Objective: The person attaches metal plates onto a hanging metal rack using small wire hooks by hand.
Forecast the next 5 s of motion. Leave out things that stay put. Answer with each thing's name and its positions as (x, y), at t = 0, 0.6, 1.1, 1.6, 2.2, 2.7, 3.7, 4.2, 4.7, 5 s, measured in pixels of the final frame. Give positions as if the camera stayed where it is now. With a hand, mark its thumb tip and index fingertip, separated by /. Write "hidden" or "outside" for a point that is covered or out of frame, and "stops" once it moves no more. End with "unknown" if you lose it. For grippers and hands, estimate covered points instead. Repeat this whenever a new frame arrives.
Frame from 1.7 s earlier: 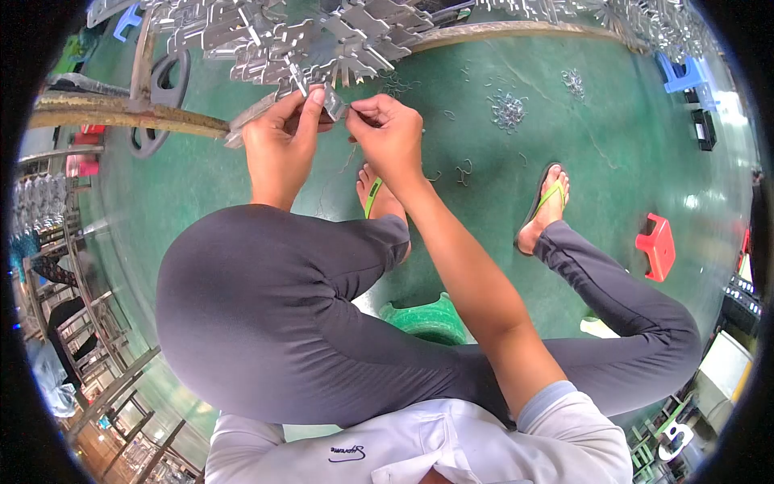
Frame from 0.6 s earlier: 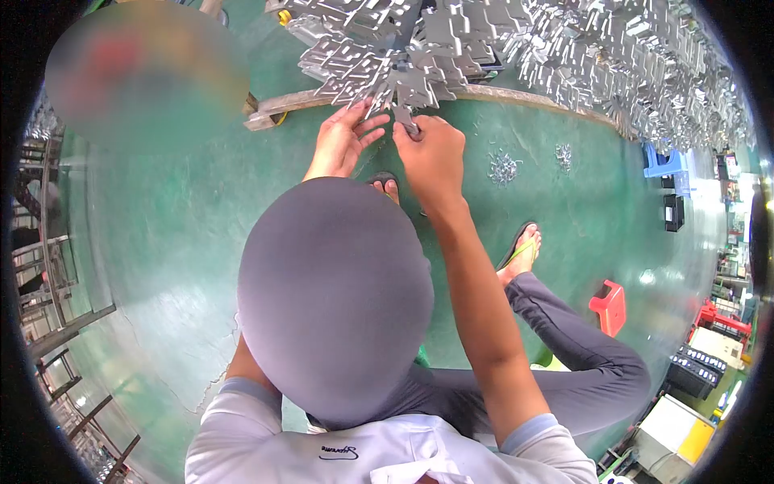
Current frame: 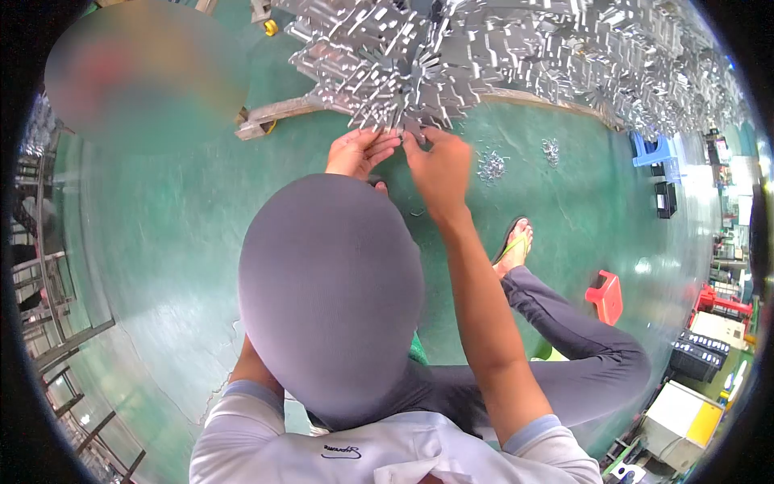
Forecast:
notched silver metal plate: (416, 131) (410, 159) (400, 161) (400, 162) hidden hidden (464, 193) (464, 193) (464, 193) (409, 122)
small wire hook: hidden hidden hidden (425, 25) (466, 45) (458, 43) (468, 23) (473, 14) (456, 17) (452, 15)
left hand: (374, 127)/(384, 129) (393, 172)/(404, 171) (365, 147)/(368, 145) (419, 41)/(416, 22) (454, 60)/(449, 42) (446, 62)/(432, 47) (464, 44)/(462, 41) (461, 31)/(457, 20) (450, 33)/(444, 21) (448, 34)/(436, 18)
right hand: (410, 135)/(421, 139) (408, 170)/(416, 174) (404, 179)/(407, 173) (406, 180)/(406, 177) (425, 141)/(453, 124) (474, 106)/(486, 92) outside/(538, 34) (548, 3)/(552, 43) (462, 130)/(487, 112) (398, 130)/(410, 116)

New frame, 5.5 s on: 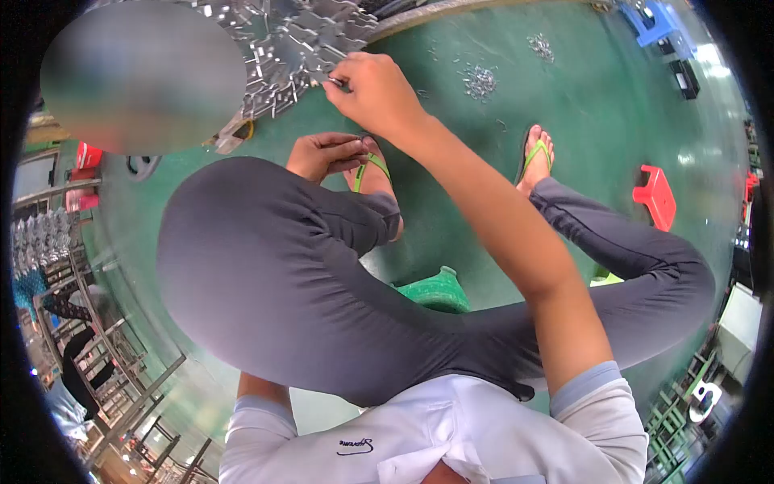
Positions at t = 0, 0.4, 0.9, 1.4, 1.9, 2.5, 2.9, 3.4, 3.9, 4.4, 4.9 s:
notched silver metal plate: (331, 80) (348, 74) (310, 114) (295, 103) (296, 108) (298, 109) (295, 104) (297, 109) (302, 107) (302, 104) (303, 112)
left hand: (354, 142)/(359, 139) (397, 133)/(399, 136) (299, 104)/(295, 97) (292, 110)/(282, 98) (293, 116)/(280, 102) (295, 117)/(285, 103) (298, 115)/(289, 99) (294, 122)/(287, 103) (295, 119)/(289, 101) (299, 115)/(294, 99) (311, 129)/(309, 118)
right hand: (329, 86)/(337, 78) (345, 85)/(354, 75) (312, 125)/(322, 114) (375, 88)/(381, 86) (365, 80)/(359, 74) (390, 94)/(390, 92) (383, 105)/(389, 100) (334, 119)/(340, 111) (326, 117)/(333, 109) (323, 115)/(331, 104) (316, 124)/(323, 112)

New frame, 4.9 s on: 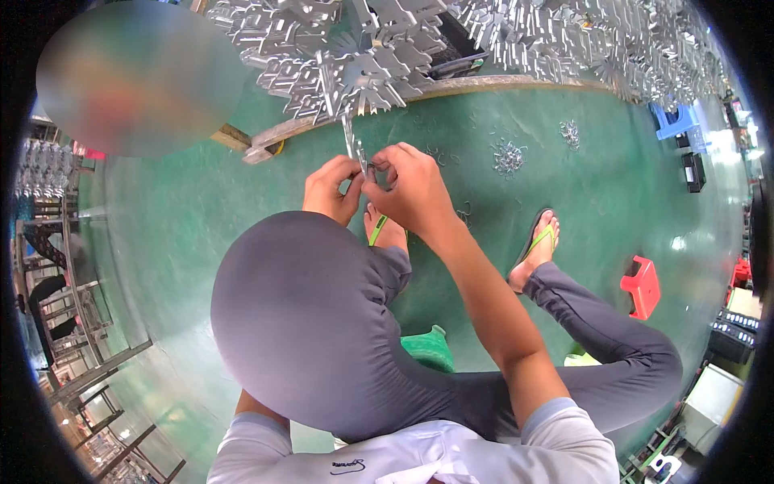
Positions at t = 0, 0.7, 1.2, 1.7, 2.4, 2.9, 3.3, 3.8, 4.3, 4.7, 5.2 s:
notched silver metal plate: (364, 165) (380, 142) (408, 143) (418, 155) (423, 150) (413, 141) hidden hidden hidden hidden hidden
small wire hook: hidden hidden hidden hidden hidden hidden hidden hidden hidden (420, 160) (398, 154)
left hand: (359, 177)/(361, 167) (340, 139)/(350, 133) (376, 135)/(381, 137) (380, 138)/(391, 137) (396, 147)/(402, 146) (389, 141)/(393, 140) (362, 123)/(370, 121) (363, 116)/(369, 116) (363, 111)/(370, 109) (357, 123)/(367, 119) (349, 143)/(336, 146)
right hand: (371, 178)/(380, 167) (375, 149)/(387, 149) (400, 152)/(414, 159) (409, 160)/(419, 166) (420, 158)/(432, 164) (411, 152)/(425, 152) (436, 162)/(447, 157) (428, 148)/(442, 127) (427, 132)/(433, 130) (426, 164)/(432, 162) (406, 164)/(409, 156)

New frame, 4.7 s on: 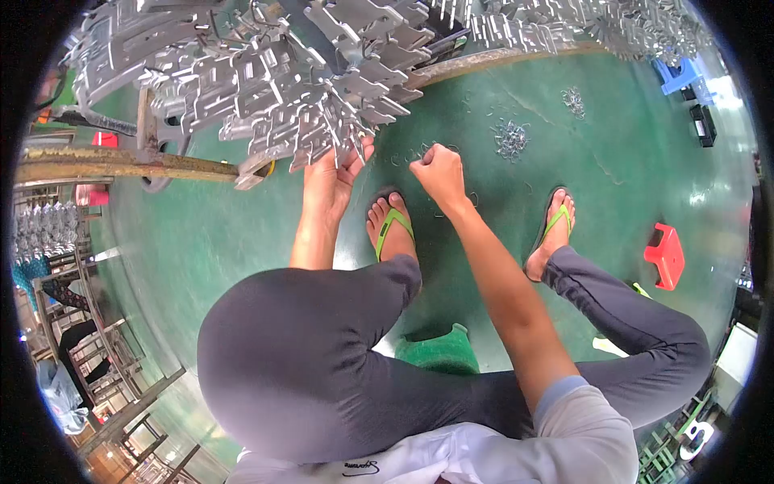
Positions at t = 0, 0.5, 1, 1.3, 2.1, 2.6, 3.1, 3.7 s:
notched silver metal plate: hidden hidden (317, 157) (320, 159) (336, 173) (347, 157) (374, 172) (410, 149)
small wire hook: (414, 159) (382, 165) (343, 166) (344, 161) hidden hidden hidden hidden
left hand: (335, 137)/(345, 130) (324, 167)/(313, 171) (317, 173)/(314, 183) (320, 174)/(317, 186) (341, 186)/(336, 185) (304, 142)/(317, 136) (323, 139)/(342, 137) (358, 142)/(369, 139)
right hand: (421, 163)/(428, 159) (393, 174)/(395, 164) (351, 175)/(351, 164) (350, 175)/(352, 165) (344, 192)/(347, 183) (345, 170)/(361, 168) (370, 185)/(384, 180) (403, 159)/(421, 161)

